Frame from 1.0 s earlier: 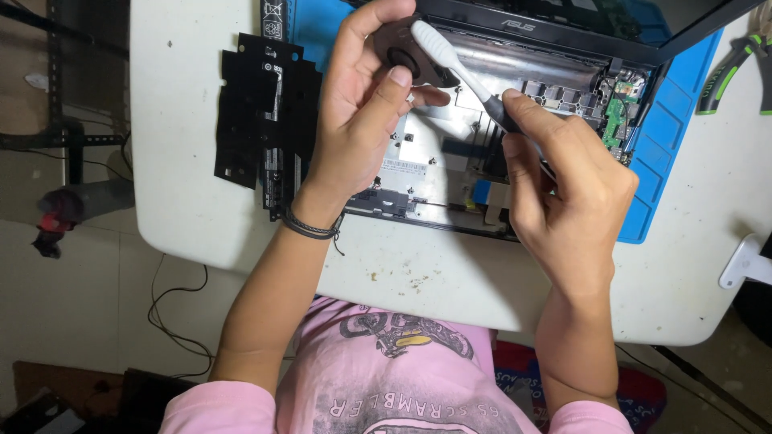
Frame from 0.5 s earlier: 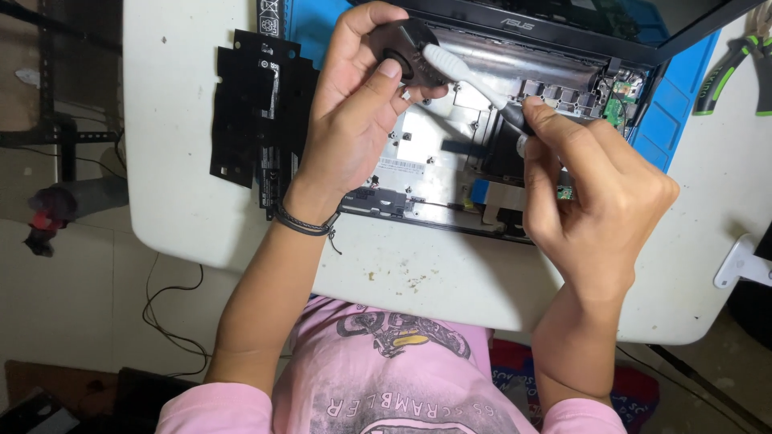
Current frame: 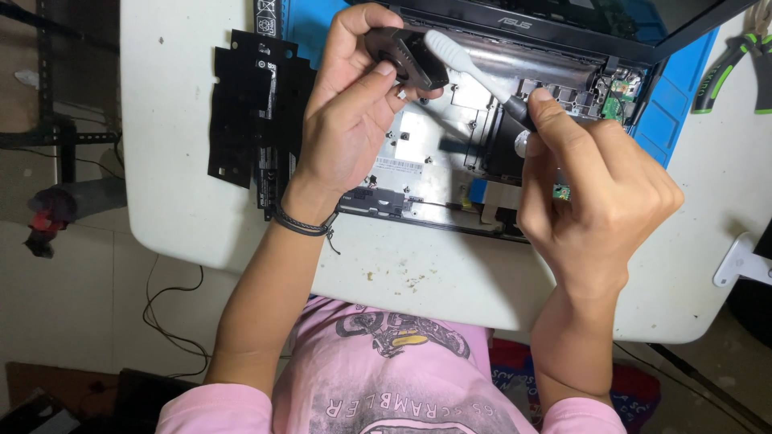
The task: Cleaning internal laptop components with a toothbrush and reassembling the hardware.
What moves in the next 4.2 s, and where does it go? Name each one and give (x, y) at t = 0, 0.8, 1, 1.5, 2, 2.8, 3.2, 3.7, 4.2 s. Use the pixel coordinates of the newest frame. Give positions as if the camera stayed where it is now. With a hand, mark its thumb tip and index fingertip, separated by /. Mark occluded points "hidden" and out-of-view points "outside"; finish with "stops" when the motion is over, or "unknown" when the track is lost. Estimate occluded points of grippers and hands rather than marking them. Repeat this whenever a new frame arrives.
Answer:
small black laptop cooling fan: (405, 57) (394, 52) (405, 62) (408, 58) (386, 46) (383, 44) (388, 47) (382, 44) (389, 45)
white and gray toothbrush: (501, 95) (476, 103) (477, 98) (476, 95) (470, 112) (472, 122) (468, 108) (471, 129) (460, 101)
left hand: (391, 71)/(394, 28) (389, 66)/(392, 18) (401, 74)/(405, 26) (398, 64)/(409, 17) (373, 53)/(375, 9) (376, 67)/(373, 3) (384, 65)/(376, 1) (364, 49)/(372, 8) (375, 54)/outside
right hand: (554, 129)/(534, 103) (522, 130)/(507, 109) (517, 125)/(505, 106) (509, 113)/(506, 112) (516, 127)/(500, 125) (517, 131)/(503, 127) (515, 129)/(500, 112) (513, 140)/(502, 136) (494, 127)/(490, 110)

